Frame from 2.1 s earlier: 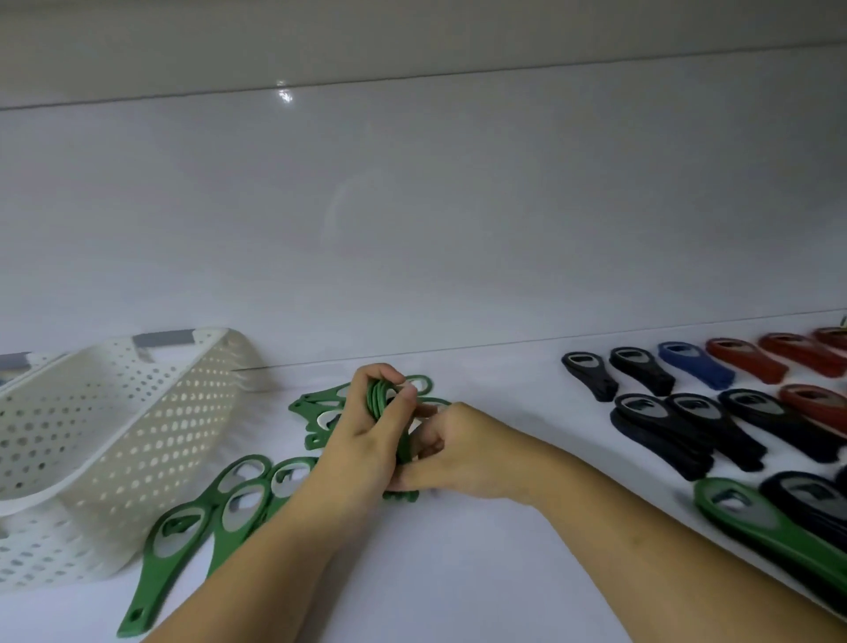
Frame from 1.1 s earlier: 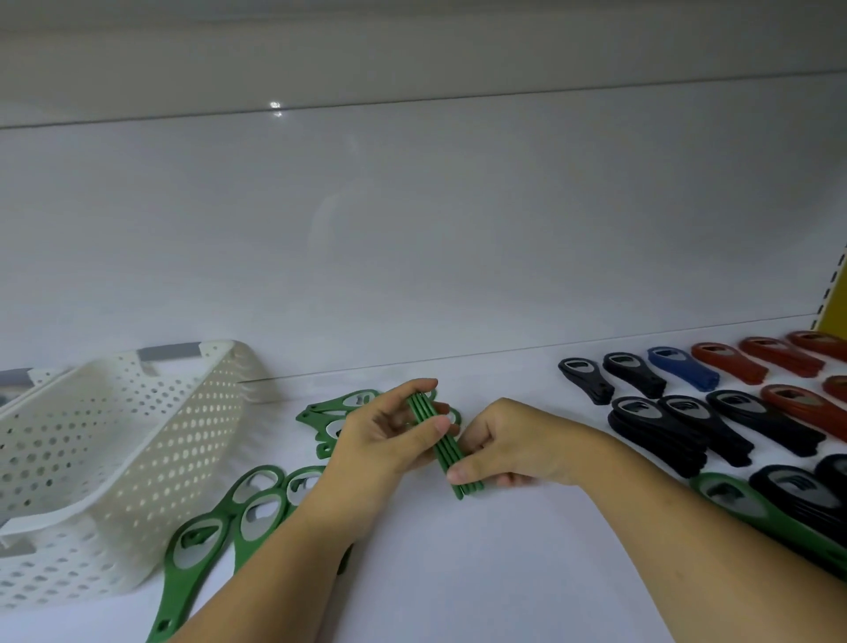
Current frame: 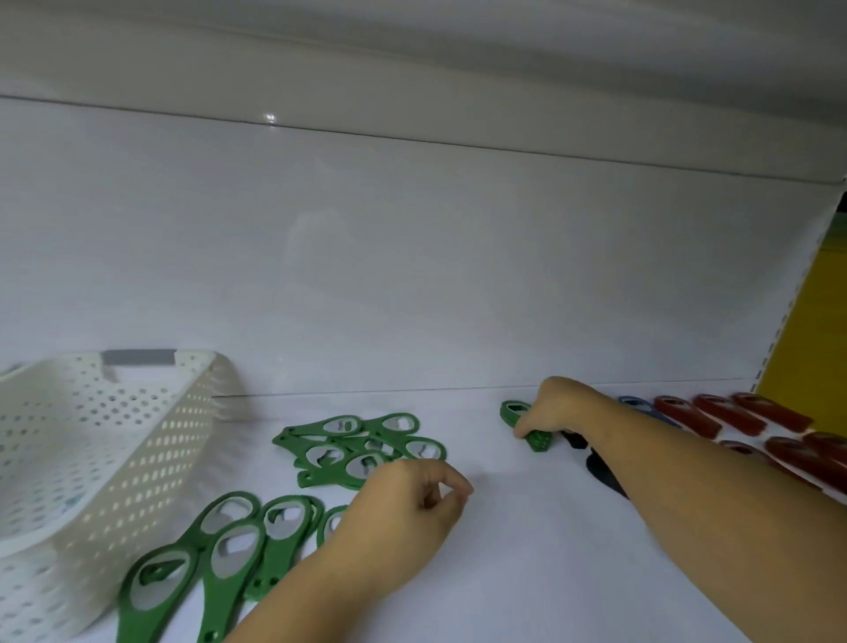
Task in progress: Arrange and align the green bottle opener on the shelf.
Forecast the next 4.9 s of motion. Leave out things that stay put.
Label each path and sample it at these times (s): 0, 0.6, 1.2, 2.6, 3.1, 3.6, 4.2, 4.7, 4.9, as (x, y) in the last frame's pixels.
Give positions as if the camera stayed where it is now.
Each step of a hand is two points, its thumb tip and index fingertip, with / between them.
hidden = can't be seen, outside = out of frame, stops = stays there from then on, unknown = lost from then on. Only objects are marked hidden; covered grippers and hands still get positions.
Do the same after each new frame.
stack of medium green bottle openers: hidden (336, 547) (356, 528) (214, 583) (202, 604) (211, 613) (180, 610) (179, 623) (199, 623)
left hand: (460, 484)/(474, 495) (317, 445)/(339, 450) (349, 538)/(349, 508) (241, 547)/(266, 539) (225, 582)/(194, 503) (190, 539)/(199, 507) (176, 581)/(161, 514) (176, 557)/(163, 525) (174, 543)/(198, 550)
right hand: (516, 434)/(542, 423) (334, 499)/(353, 486) (371, 507)/(374, 482) (242, 562)/(249, 603) (289, 525)/(293, 528) (326, 519)/(354, 540) (265, 539)/(245, 563) (261, 584)/(279, 559) (321, 539)/(346, 555)

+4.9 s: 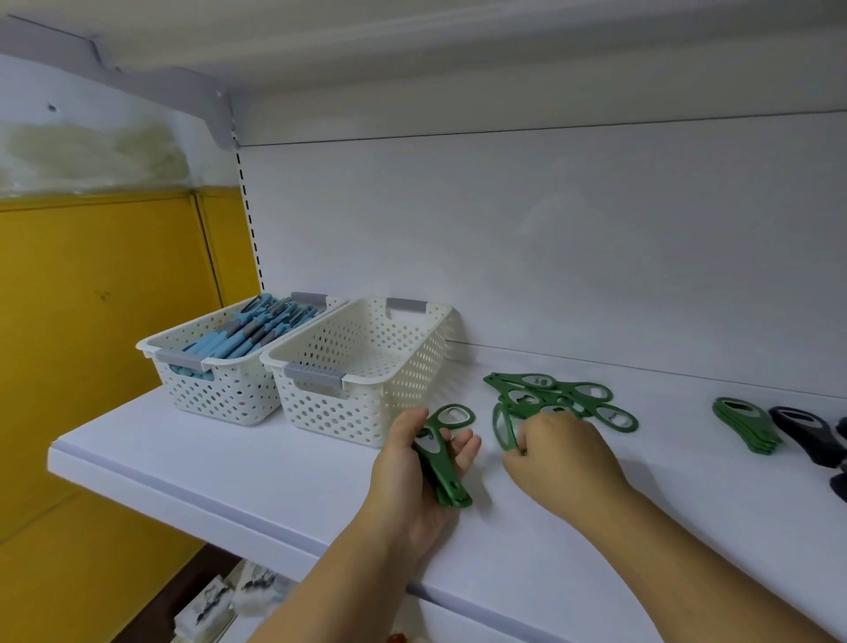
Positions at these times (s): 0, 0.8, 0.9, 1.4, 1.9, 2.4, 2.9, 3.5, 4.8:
stack of medium green bottle openers: (441, 464) (598, 481) (661, 493) (784, 501) (757, 508) (756, 516) (725, 503) (775, 500) (800, 482)
left hand: (434, 410)/(446, 418) (594, 395)/(618, 418) (665, 402)/(682, 432) (810, 555)/outside (795, 557)/(820, 464) (793, 561)/(821, 466) (754, 495)/(764, 440) (700, 483)/(719, 480) (577, 366)/(576, 363)
right hand: (519, 444)/(540, 455) (572, 527)/(646, 546) (608, 537)/(650, 546) (724, 545)/(719, 535) (700, 548)/(743, 573) (706, 562)/(765, 590) (698, 539)/(712, 561) (771, 536)/(839, 534) (586, 373)/(588, 378)

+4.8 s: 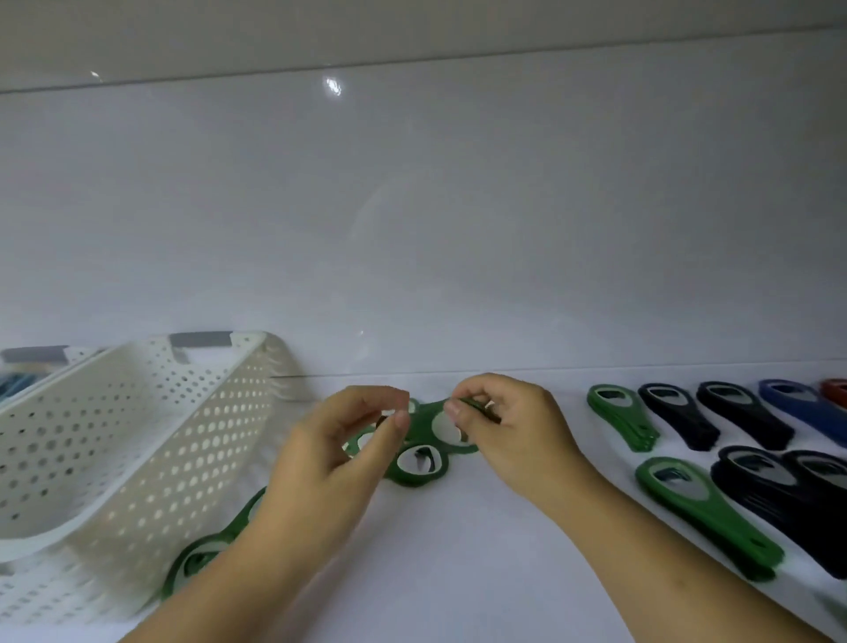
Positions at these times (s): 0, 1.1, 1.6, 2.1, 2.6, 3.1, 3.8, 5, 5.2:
stack of large green bottle openers: (443, 427) (344, 431) (348, 443) (334, 440) (374, 485) (351, 459) (327, 445) (407, 457) (432, 468)
left hand: (417, 415)/(419, 406) (359, 420)/(378, 401) (370, 420)/(382, 380) (340, 398)/(359, 372) (428, 490)/(434, 438) (387, 451)/(401, 388) (351, 411)/(362, 387) (436, 467)/(435, 414) (455, 505)/(452, 399)
right hand: (444, 402)/(445, 412) (435, 413)/(425, 419) (428, 435)/(424, 429) (411, 454)/(407, 462) (419, 415)/(413, 433) (448, 440)/(437, 439) (456, 385)/(447, 402) (392, 514)/(420, 516) (415, 517)/(439, 514)

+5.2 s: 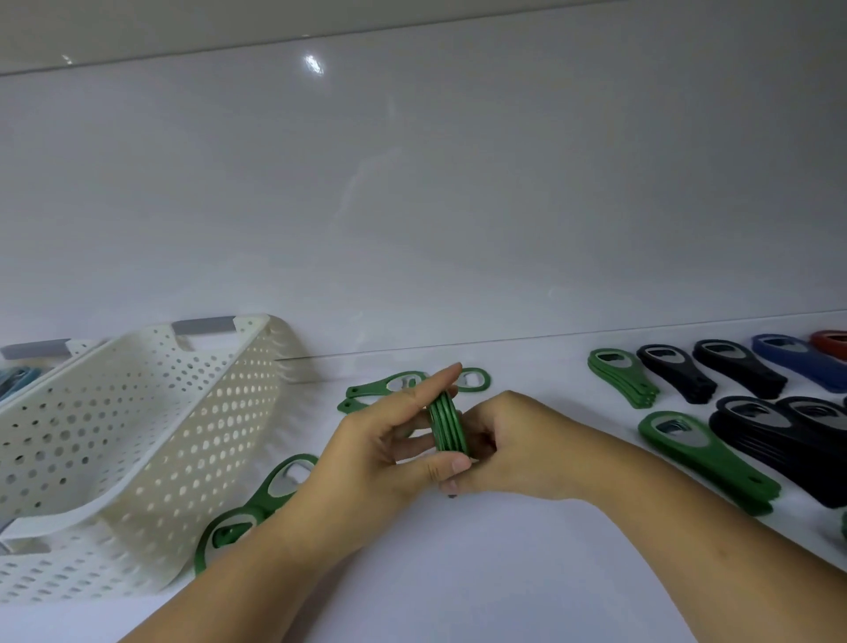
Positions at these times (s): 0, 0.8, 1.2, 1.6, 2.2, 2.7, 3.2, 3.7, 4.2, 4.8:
stack of large green bottle openers: (447, 431) (473, 444) (761, 609) outside (808, 553) stops
thick stack of green bottle openers: hidden hidden (443, 409) (443, 409) (441, 382) (439, 362) (379, 386) (315, 369) (353, 391) (332, 384)
left hand: (472, 463)/(464, 363) (470, 447)/(460, 371) (547, 595)/(554, 508) (529, 544)/(550, 525) (387, 407)/(390, 426) (389, 411)/(400, 410) (373, 406)/(369, 406) (324, 392)/(339, 356) (348, 405)/(375, 372) (352, 387)/(361, 363)
right hand: (432, 479)/(456, 475) (453, 492)/(510, 503) outside (825, 615)/outside (459, 382)/(472, 370) (469, 343)/(477, 363) (417, 353)/(421, 386) (418, 387)/(414, 391) (418, 344)/(415, 357) (382, 418)/(405, 404)

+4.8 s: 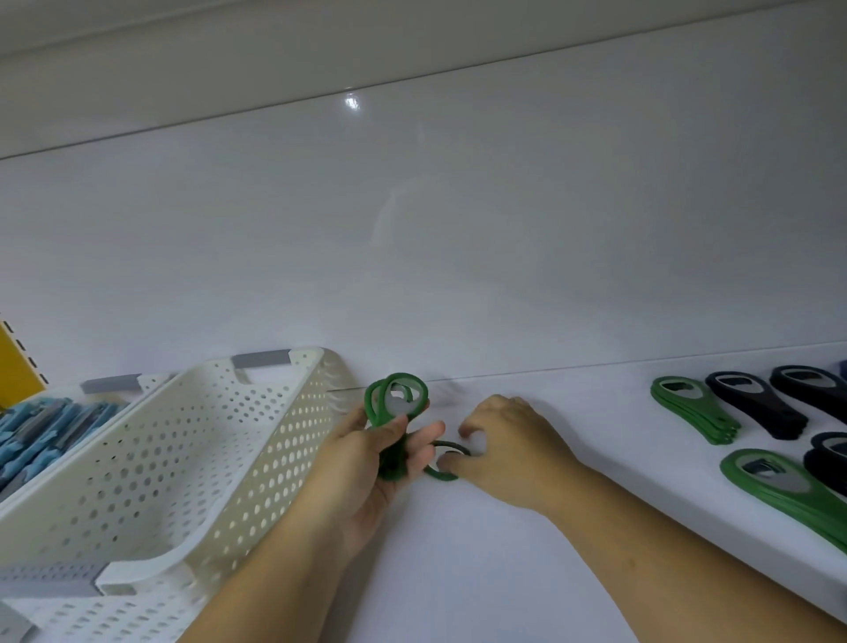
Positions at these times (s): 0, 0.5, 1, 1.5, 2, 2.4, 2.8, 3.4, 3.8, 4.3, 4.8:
thick stack of green bottle openers: (393, 422) (370, 409) (426, 476) outside outside outside outside outside (397, 520) (688, 603) outside
small green bottle opener: (341, 527) (341, 527) (341, 527) (341, 527) (398, 435) (268, 607) hidden hidden hidden hidden hidden
large green bottle opener: hidden hidden hidden hidden hidden hidden (346, 592) (393, 531) hidden hidden hidden
left hand: (408, 421)/(415, 396) (382, 425)/(392, 390) (450, 451)/(478, 440) (323, 585)/(356, 542) (291, 592)/(348, 569) (315, 627)/(345, 595) outside/(302, 539) (363, 518)/(388, 506) (431, 472)/(404, 397) (760, 624)/(726, 532) outside/(841, 623)
right hand: (436, 452)/(457, 436) (477, 395)/(470, 393) (437, 418)/(430, 410) (375, 523)/(349, 475) (433, 419)/(435, 438) (309, 527)/(282, 538) (315, 586)/(352, 569) (367, 473)/(368, 458) (439, 434)/(444, 446) outside outside

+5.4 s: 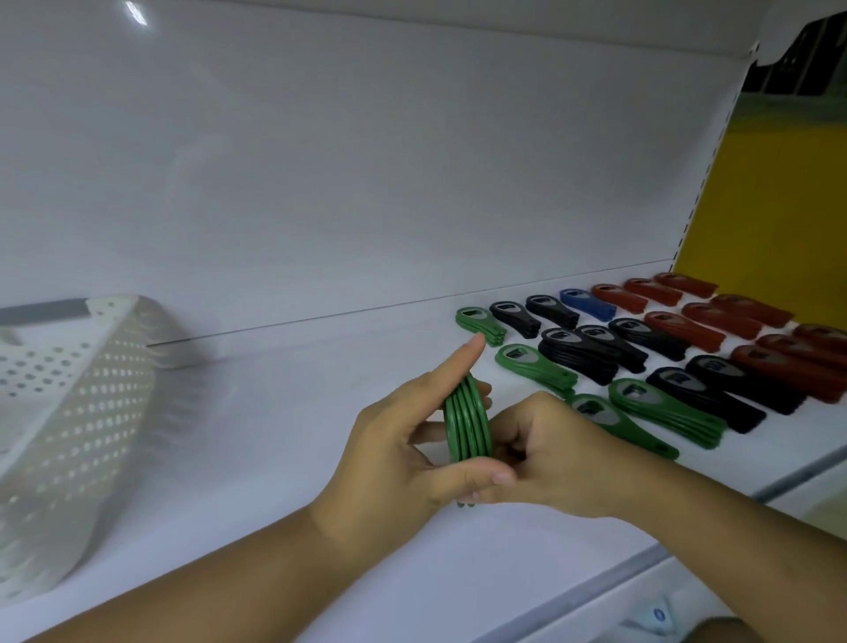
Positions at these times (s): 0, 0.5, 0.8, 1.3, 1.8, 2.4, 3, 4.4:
thick stack of green bottle openers: (467, 431) (451, 427) (429, 384) (439, 328) stops
left hand: (530, 476)/(496, 332) (472, 418)/(466, 359) (447, 373)/(396, 309) (438, 408)/(438, 403) (426, 416)/(440, 414) (423, 416)/(439, 425) (419, 417)/(439, 424) (279, 391)/(317, 367)
right hand: (451, 490)/(461, 482) (444, 483)/(458, 492) (425, 432)/(461, 441) (446, 348)/(461, 328) (430, 344)/(462, 328) (490, 358)/(532, 338) (482, 351)/(528, 335) (338, 399)/(376, 389)

